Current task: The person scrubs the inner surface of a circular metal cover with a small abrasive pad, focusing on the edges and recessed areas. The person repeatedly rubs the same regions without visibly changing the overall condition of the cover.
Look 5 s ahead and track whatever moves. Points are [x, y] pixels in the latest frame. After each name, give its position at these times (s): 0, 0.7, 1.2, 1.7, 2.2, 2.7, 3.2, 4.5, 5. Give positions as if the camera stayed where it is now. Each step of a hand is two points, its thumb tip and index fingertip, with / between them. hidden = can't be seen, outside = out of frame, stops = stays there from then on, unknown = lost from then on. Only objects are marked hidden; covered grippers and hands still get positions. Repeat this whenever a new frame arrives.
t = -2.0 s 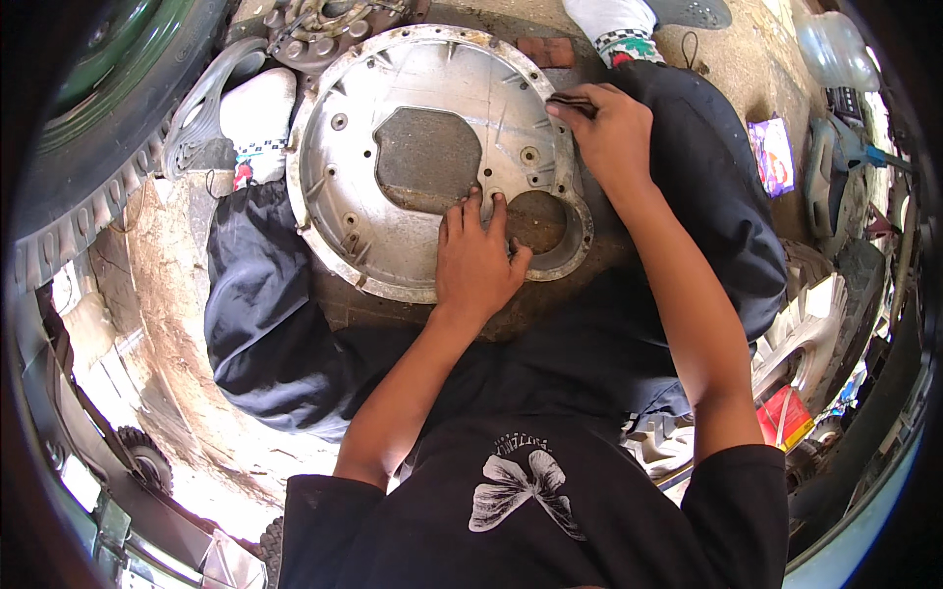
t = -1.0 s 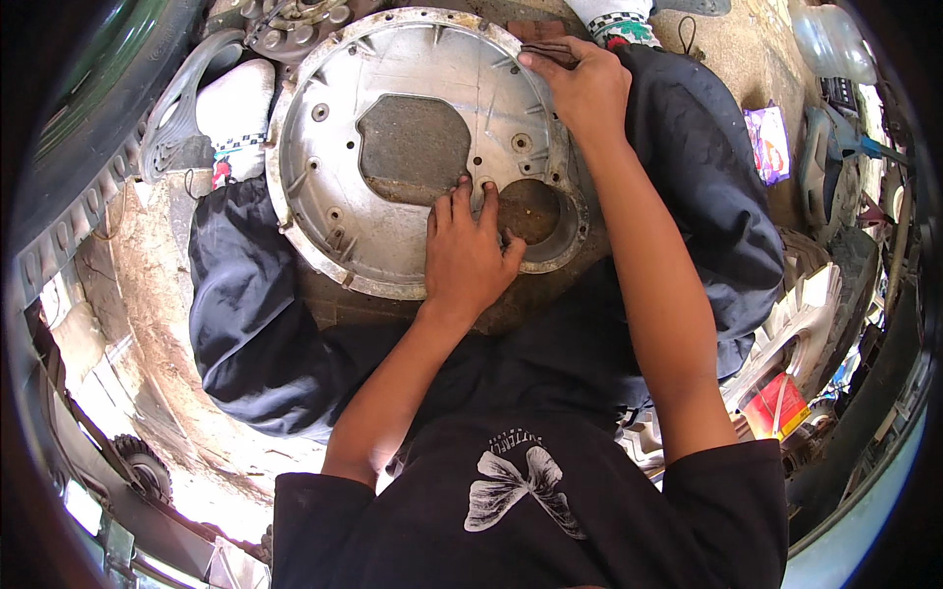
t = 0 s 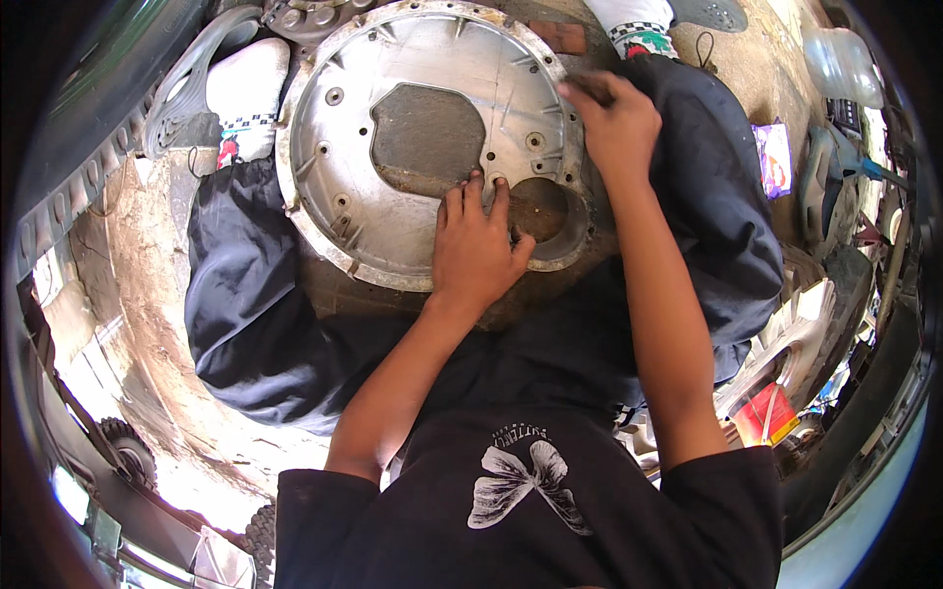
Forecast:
folded brown sandpaper pad: [588, 87] [593, 122] [594, 157] [591, 126] [602, 160] [606, 134] [608, 148] [596, 133] [596, 115]
right hand: [559, 85]/[574, 77] [571, 125]/[580, 110] [573, 151]/[584, 142] [570, 133]/[582, 125] [578, 156]/[589, 148] [580, 134]/[594, 124] [584, 144]/[598, 134] [572, 130]/[586, 121] [572, 114]/[585, 104]

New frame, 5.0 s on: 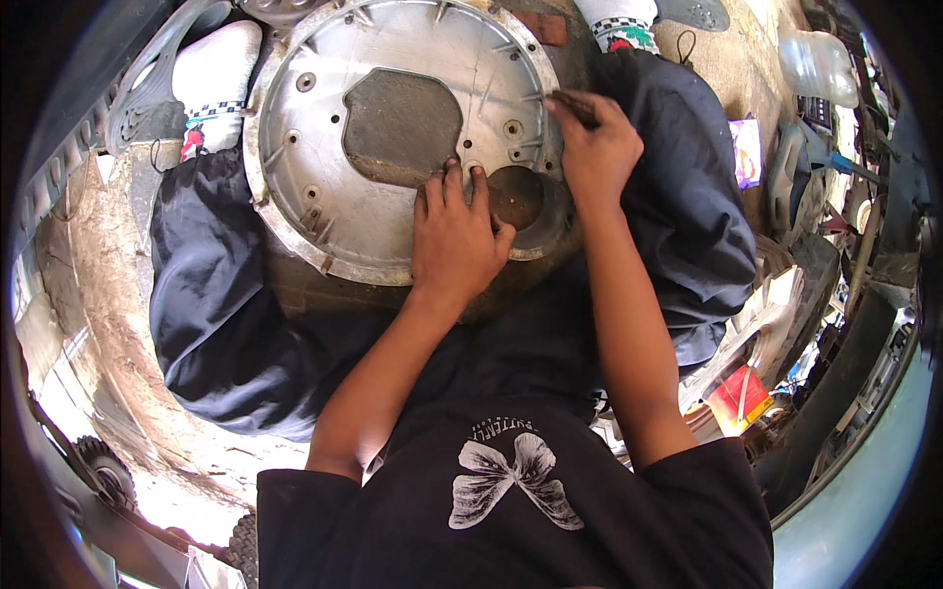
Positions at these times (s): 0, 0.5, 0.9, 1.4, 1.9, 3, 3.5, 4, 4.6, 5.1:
folded brown sandpaper pad: [575, 106] [581, 126] [582, 110] [574, 82] [555, 47] [566, 71] [574, 89] [579, 150] [575, 136] [572, 130]
right hand: [551, 104]/[564, 95] [554, 117]/[566, 111] [554, 99]/[568, 99] [542, 74]/[562, 73] [529, 48]/[553, 42] [531, 66]/[550, 55] [547, 88]/[560, 77] [552, 144]/[567, 136] [548, 140]/[561, 131] [546, 126]/[561, 119]

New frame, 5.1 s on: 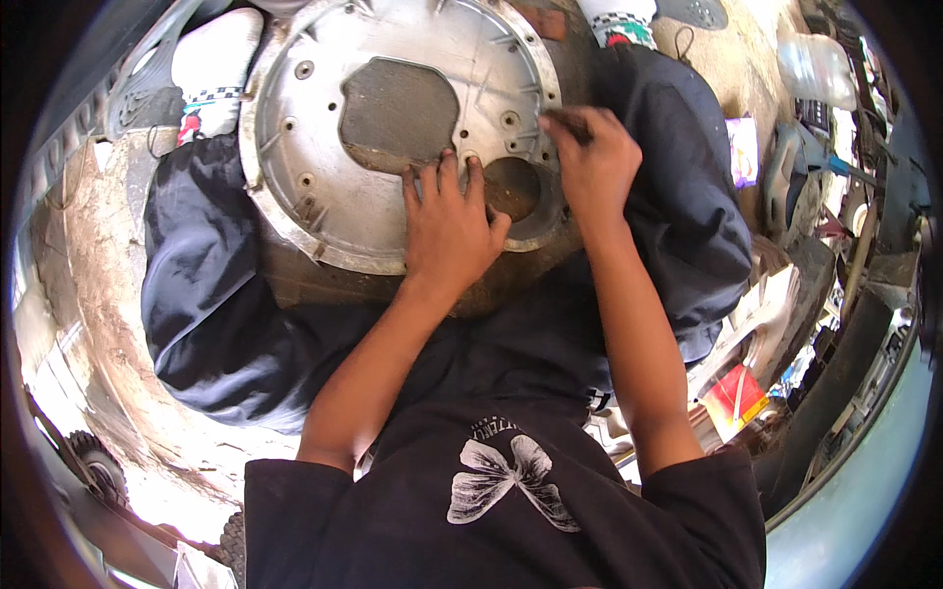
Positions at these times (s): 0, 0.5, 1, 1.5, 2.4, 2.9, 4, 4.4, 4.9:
folded brown sandpaper pad: [569, 124] [580, 106] [579, 115] [580, 100] [577, 167] [573, 151] [570, 156] [568, 150] [569, 136]
right hand: [542, 119]/[558, 113] [554, 102]/[568, 94] [554, 106]/[567, 100] [556, 99]/[567, 94] [555, 168]/[563, 158] [552, 152]/[564, 140] [551, 146]/[561, 134] [547, 154]/[554, 142] [544, 135]/[557, 123]

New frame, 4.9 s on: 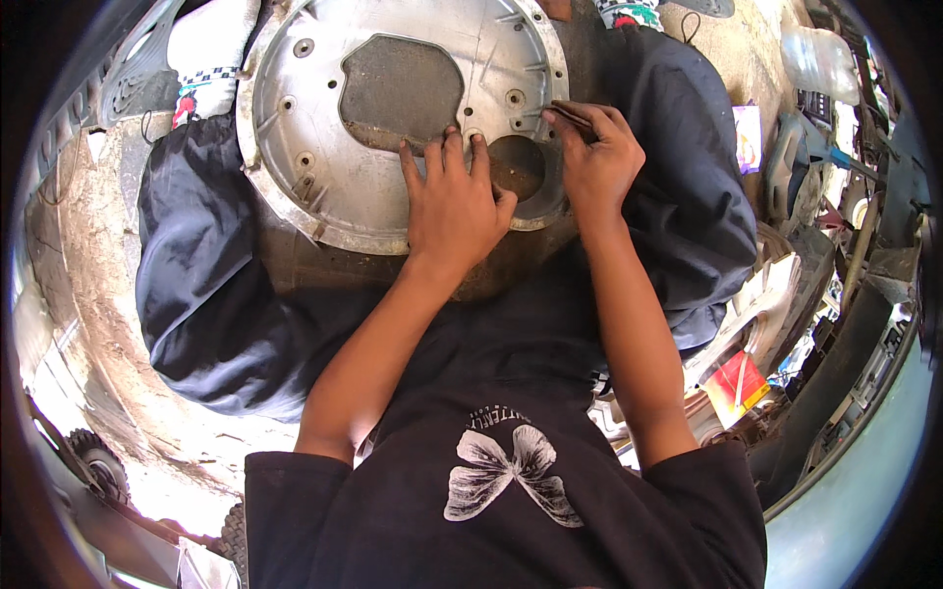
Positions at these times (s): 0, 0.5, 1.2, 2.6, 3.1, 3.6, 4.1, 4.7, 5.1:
folded brown sandpaper pad: [575, 119] [589, 127] [420, 190] [460, 178] [442, 184] [445, 174] [480, 160] [581, 134] [574, 138]
left hand: [501, 190]/[473, 138] [496, 181]/[476, 138] [386, 181]/[413, 159] [439, 186]/[430, 170] [421, 180]/[417, 159] [432, 188]/[430, 159] [460, 184]/[457, 144] [526, 187]/[506, 148] [533, 192]/[516, 156]
right hand: [550, 118]/[563, 106] [553, 115]/[570, 110] [450, 191]/[462, 146] [466, 177]/[480, 161] [447, 195]/[455, 174] [450, 189]/[451, 168] [478, 176]/[478, 163] [562, 131]/[567, 118] [561, 136]/[564, 121]

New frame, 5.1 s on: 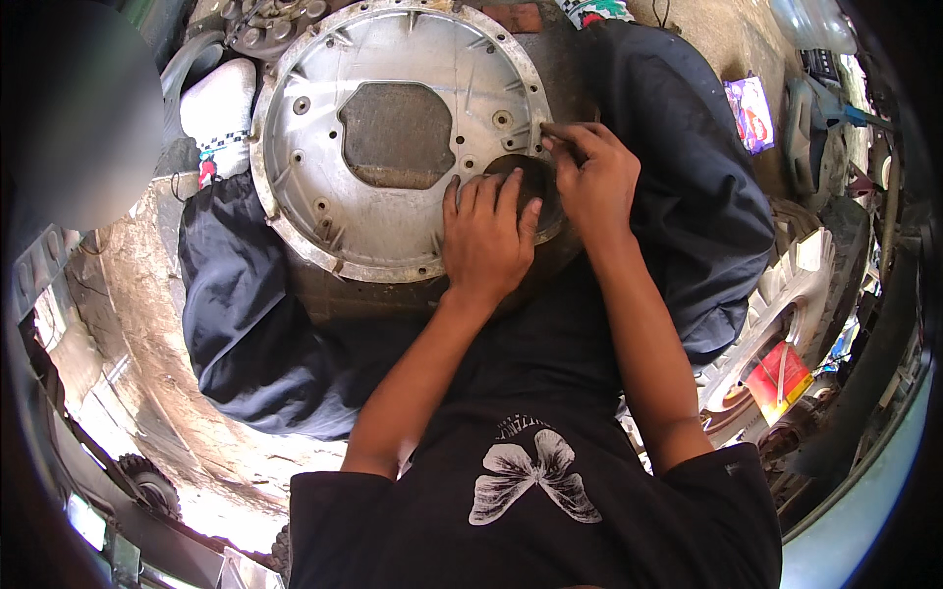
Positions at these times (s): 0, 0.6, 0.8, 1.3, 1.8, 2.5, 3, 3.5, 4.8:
folded brown sandpaper pad: [566, 143] [565, 137] [569, 152] [567, 147] [571, 151] [558, 146] [559, 161] [608, 173] [568, 158]
left hand: [535, 203]/[514, 170] [556, 232]/[529, 210] [554, 238]/[529, 222] [553, 245]/[531, 209] [547, 251]/[532, 225] [546, 249]/[533, 230] [547, 248]/[535, 228] [547, 245]/[535, 220] [548, 247]/[530, 226]
right hand: [553, 143]/[552, 128] [551, 136]/[549, 120] [557, 151]/[555, 135] [552, 146]/[552, 128] [557, 152]/[553, 133] [545, 150]/[542, 136] [545, 154]/[542, 141] [587, 170]/[594, 152] [553, 155]/[549, 141]

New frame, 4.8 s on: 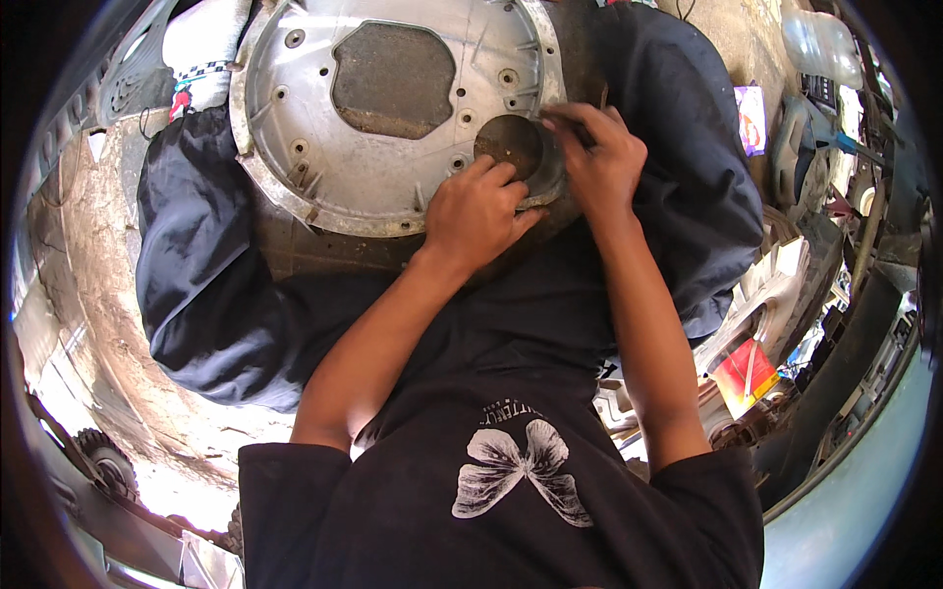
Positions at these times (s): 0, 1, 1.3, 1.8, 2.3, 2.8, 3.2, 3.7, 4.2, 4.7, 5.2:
folded brown sandpaper pad: [570, 127] [580, 148] [580, 133] [571, 125] [567, 96] [576, 98] [570, 53] [575, 72] [564, 21] outside outside
left hand: [534, 216]/[518, 192] [535, 221]/[517, 199] [534, 218]/[517, 194] [530, 217]/[517, 192] [533, 213]/[518, 188] [532, 190]/[519, 166] [532, 188]/[520, 169] [530, 188]/[520, 171] [521, 180]/[515, 164] [523, 178]/[519, 159] [527, 181]/[523, 162]
right hand: [554, 122]/[553, 107] [562, 142]/[565, 124] [558, 127]/[563, 112] [550, 116]/[558, 104] [548, 98]/[559, 87] [555, 88]/[563, 78] [547, 55]/[557, 47] [551, 60]/[561, 52] [538, 26]/[550, 14] outside outside

